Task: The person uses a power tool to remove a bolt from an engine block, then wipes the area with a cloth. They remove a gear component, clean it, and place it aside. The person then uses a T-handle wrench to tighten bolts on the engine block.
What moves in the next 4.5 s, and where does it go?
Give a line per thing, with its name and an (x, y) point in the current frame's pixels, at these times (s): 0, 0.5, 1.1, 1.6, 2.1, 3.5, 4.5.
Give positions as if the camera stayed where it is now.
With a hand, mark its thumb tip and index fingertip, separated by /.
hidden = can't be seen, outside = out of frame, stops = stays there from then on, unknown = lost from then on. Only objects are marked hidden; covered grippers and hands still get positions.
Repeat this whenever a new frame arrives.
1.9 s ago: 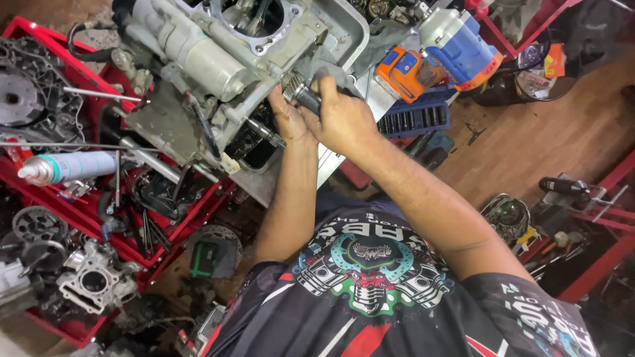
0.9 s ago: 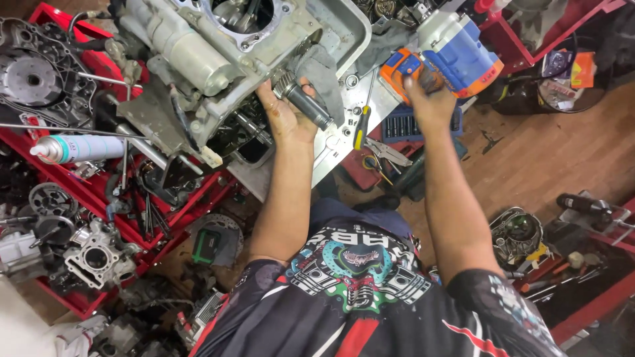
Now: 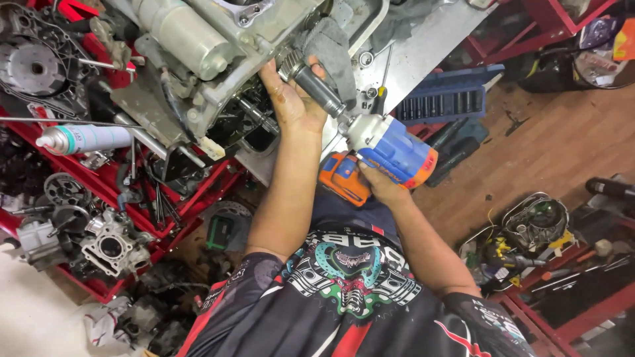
blue and orange impact wrench: (387, 154) (378, 148) (380, 144) (381, 142) (383, 144) (497, 131) (481, 14)
deep metal socket: (319, 90) (320, 87) (322, 83) (323, 83) (323, 84) (450, 66) outside
grey cloth: (332, 56) (324, 50) (323, 46) (324, 43) (324, 43) (340, 68) (340, 68)
left hand: (265, 54)/(276, 45) (266, 53)/(285, 45) (263, 52)/(284, 51) (269, 48)/(295, 51) (268, 51)/(293, 53) (327, 64)/(315, 74) (329, 95)/(328, 103)
right hand: (362, 160)/(360, 161) (350, 154)/(344, 161) (352, 154)/(346, 161) (354, 152)/(347, 151) (355, 153)/(351, 157) (457, 135)/(435, 139) (441, 32)/(441, 24)

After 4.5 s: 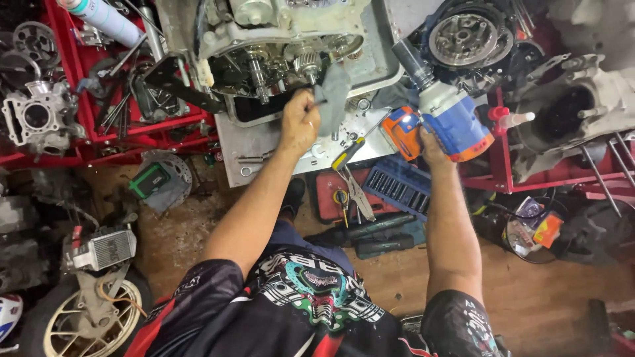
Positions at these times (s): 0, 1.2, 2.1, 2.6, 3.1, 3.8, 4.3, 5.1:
blue and orange impact wrench: (449, 123) (451, 123) (451, 123) (451, 123) (451, 123) (448, 116) (386, 129) (356, 122)
deep metal socket: (412, 63) (413, 62) (413, 62) (413, 62) (413, 62) (411, 49) (363, 56) (348, 51)
grey cloth: (334, 94) (329, 49) (324, 42) (333, 61) (327, 61) (325, 64) (328, 65) (330, 70)
left hand: (316, 106)/(311, 111) (278, 53)/(299, 68) (296, 44)/(307, 43) (296, 45)/(306, 48) (294, 42)/(320, 53) (297, 36)/(290, 41) (294, 39)/(295, 38) (298, 44)/(300, 39)
right hand: (418, 118)/(421, 112) (323, 46)/(327, 42) (314, 49)/(326, 49) (326, 61)/(336, 55) (308, 78)/(329, 63) (419, 118)/(430, 101) (362, 128)/(362, 134) (337, 123)/(330, 121)

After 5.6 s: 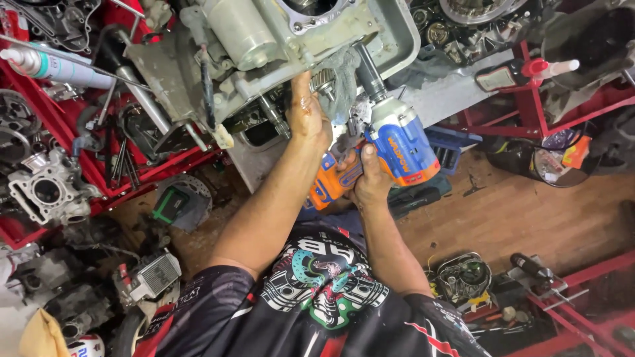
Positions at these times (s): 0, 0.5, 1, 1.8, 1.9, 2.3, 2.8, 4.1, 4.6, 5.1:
blue and orange impact wrench: (394, 146) (397, 145) (418, 160) (490, 108) (494, 109) (493, 105) (491, 121) stops
deep metal socket: (369, 72) (371, 73) (393, 89) (460, 32) (464, 30) (464, 26) (460, 68) stops
grey cloth: (343, 81) (345, 83) (348, 88) (336, 82) (336, 82) (337, 81) (340, 91) (394, 113) (358, 127) (351, 121)
left hand: (309, 73)/(307, 61) (303, 64)/(310, 67) (294, 95)/(317, 95) (307, 77)/(305, 64) (306, 78)/(307, 65) (306, 78)/(309, 63) (323, 79)/(334, 71) (310, 82)/(343, 81) (315, 79)/(332, 89) (327, 112)/(342, 75)
right hand: (368, 145)/(355, 154) (374, 146)/(356, 137) (395, 165)/(377, 150) (446, 113)/(451, 110) (448, 113)/(462, 105) (444, 115)/(450, 110) (347, 105)/(364, 72) (417, 97)/(414, 97) (347, 56)/(358, 86) (355, 77)/(364, 52)

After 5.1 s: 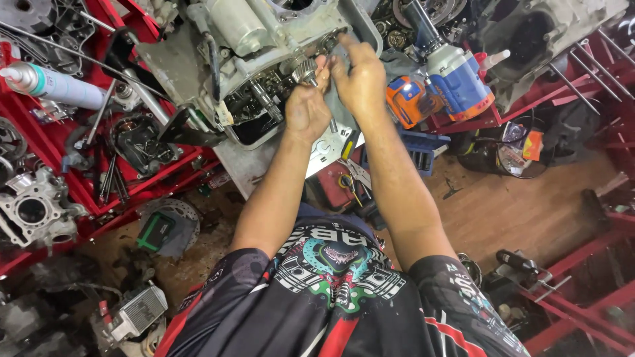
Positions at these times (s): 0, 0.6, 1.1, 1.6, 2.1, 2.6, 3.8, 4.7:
grey cloth: (335, 99) (341, 110) (342, 115) (333, 110) (317, 124) stops
left hand: (314, 89)/(324, 57) (311, 61)/(333, 56) (317, 66)/(337, 57) (296, 75)/(320, 76) (299, 75)/(311, 74) (302, 78)/(311, 72) (301, 72)/(310, 73) (300, 64)/(315, 61)
right hand: (336, 56)/(341, 34) (334, 65)/(332, 63) (328, 64)/(331, 52) (331, 55)/(332, 49) (306, 81)/(317, 85) (317, 103)/(324, 68) (305, 89)/(321, 75) (296, 75)/(317, 60)

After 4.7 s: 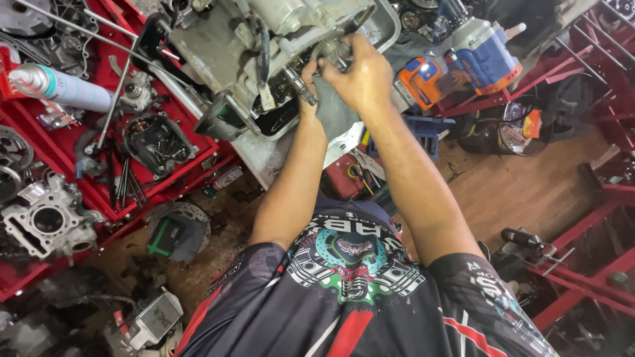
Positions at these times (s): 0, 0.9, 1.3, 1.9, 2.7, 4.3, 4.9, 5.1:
grey cloth: (335, 111) (349, 118) (360, 115) (375, 122) (380, 112) hidden (390, 157) (363, 181)
small steel gear: (334, 52) (352, 81) (346, 85) (347, 84) (359, 81) (352, 83) (352, 133) (348, 141)
large steel gear: (325, 44) (325, 44) (336, 51) (333, 50) (344, 56) (342, 58) (347, 113) (338, 118)
left hand: (315, 52)/(329, 48) (306, 51)/(341, 44) (313, 61)/(340, 58) (308, 62)/(346, 49) (315, 58)/(354, 54) (320, 64)/(350, 60) (320, 112)/(357, 105) (311, 120)/(348, 113)
right hand: (324, 59)/(344, 42) (339, 93)/(357, 71) (370, 69)/(371, 56) (377, 93)/(378, 86) (425, 73)/(426, 68) unknown

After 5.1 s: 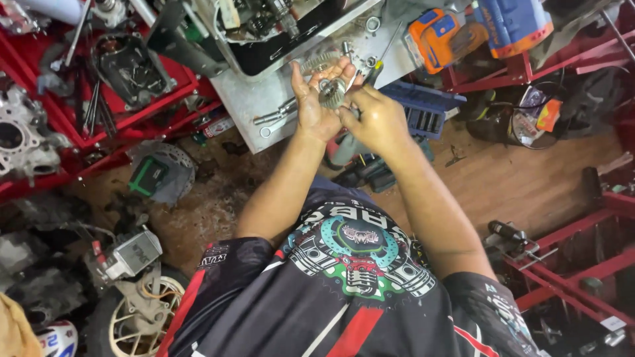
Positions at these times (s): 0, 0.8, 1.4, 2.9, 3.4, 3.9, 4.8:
grey cloth: (349, 147) (331, 110) (377, 172) (375, 145) stops
small steel gear: (330, 93) (275, 120) (328, 109) (339, 101) (309, 84) (340, 85) (414, 93)
large steel gear: (321, 62) (253, 94) (316, 72) (331, 73) (302, 48) (346, 53) (424, 69)
left hand: (293, 62)/(337, 60) (229, 98)/(268, 79) (290, 68)/(336, 70) (307, 60)/(343, 71) (281, 36)/(314, 46) (325, 38)/(343, 61) (413, 47)/(427, 80)
right hand: (341, 112)/(346, 106) (312, 84)/(311, 79) (381, 145)/(384, 136) (397, 101)/(411, 84) outside (385, 91)/(398, 75) (430, 105)/(459, 61)

